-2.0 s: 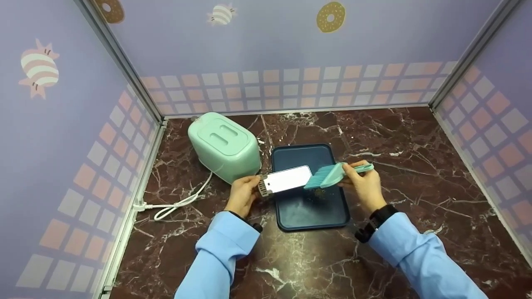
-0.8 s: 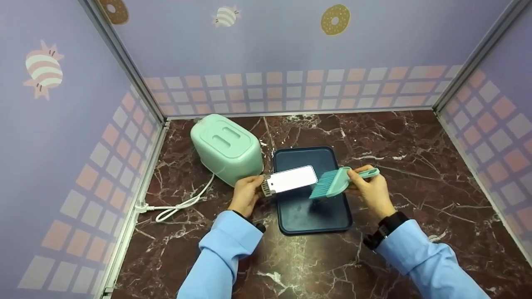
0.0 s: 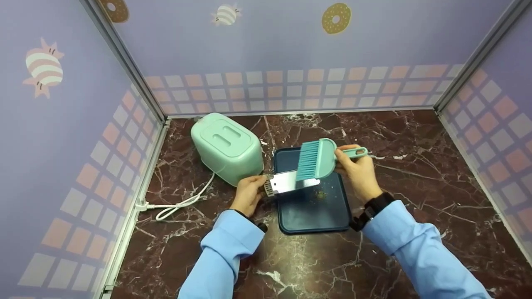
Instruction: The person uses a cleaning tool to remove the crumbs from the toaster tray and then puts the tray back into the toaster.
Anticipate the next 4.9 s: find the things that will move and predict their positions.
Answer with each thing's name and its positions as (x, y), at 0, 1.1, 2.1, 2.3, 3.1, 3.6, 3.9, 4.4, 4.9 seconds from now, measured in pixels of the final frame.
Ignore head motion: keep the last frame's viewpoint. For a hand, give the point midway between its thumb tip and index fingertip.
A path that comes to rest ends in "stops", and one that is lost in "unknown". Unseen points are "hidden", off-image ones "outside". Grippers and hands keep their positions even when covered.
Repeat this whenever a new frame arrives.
small teal hand brush: (324, 158) (301, 163) (334, 161) (338, 162) (345, 159) (322, 156) (303, 163) (306, 169) (329, 167)
right hand: (333, 146) (310, 150) (343, 148) (347, 148) (354, 146) (332, 145) (313, 150) (314, 157) (337, 154)

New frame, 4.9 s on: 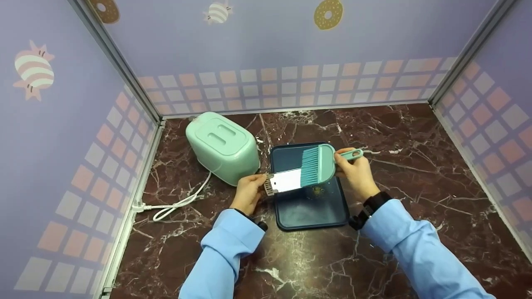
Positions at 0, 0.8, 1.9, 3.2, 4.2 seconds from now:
small teal hand brush: (324, 163) (337, 161) (322, 152) (314, 172) (337, 170)
right hand: (332, 150) (346, 148) (333, 140) (321, 157) (345, 155)

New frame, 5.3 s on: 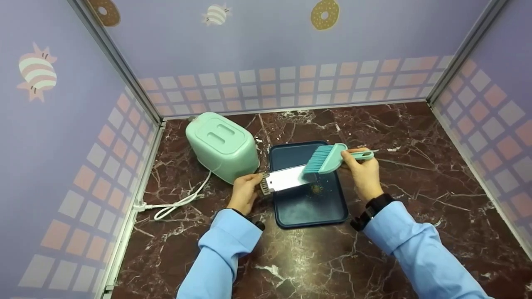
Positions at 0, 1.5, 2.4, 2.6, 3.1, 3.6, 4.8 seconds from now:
small teal hand brush: (332, 158) (335, 174) (352, 156) (360, 156) (368, 160) (369, 166) (366, 171)
right hand: (341, 148) (345, 162) (364, 146) (370, 147) (376, 154) (379, 164) (375, 183)

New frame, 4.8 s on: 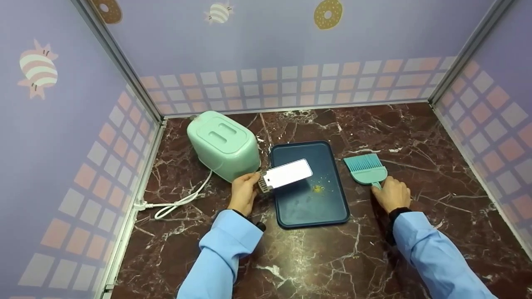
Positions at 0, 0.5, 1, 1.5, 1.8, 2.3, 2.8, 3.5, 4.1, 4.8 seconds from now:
metal toaster crumb tray: (286, 174) (285, 174) (286, 173) (286, 168) (287, 162) (291, 156) (296, 157) (293, 155) (292, 153) (288, 158)
left hand: (257, 169) (255, 169) (256, 169) (259, 167) (262, 165) (271, 163) (279, 166) (285, 173) (290, 175) (273, 166)
right hand: (377, 184) (377, 182) (377, 179) (368, 162) (336, 162) (298, 171) (290, 174) (298, 171) stops

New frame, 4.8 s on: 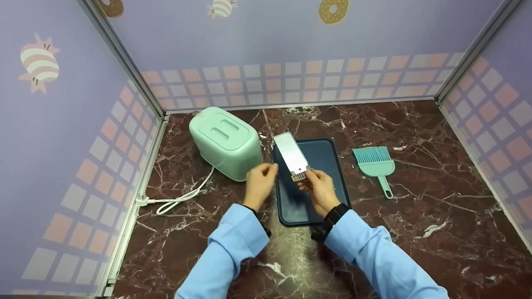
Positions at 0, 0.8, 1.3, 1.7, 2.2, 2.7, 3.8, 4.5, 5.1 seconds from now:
metal toaster crumb tray: (291, 155) (280, 169) (269, 181) (262, 182) (258, 181) (256, 180) (254, 178) stops
left hand: (275, 163) (244, 139) (238, 137) stops
right hand: (302, 167) (292, 179) (283, 188) (276, 190) (271, 186) (268, 184) (264, 179) (261, 179) (260, 177)

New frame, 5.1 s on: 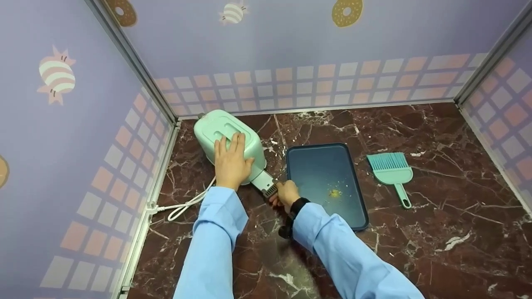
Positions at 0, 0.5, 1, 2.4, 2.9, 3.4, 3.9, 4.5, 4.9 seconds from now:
right hand: (272, 184) (268, 182) (265, 181) (258, 175) (258, 175) (265, 172) (263, 171) (258, 175) (260, 176)

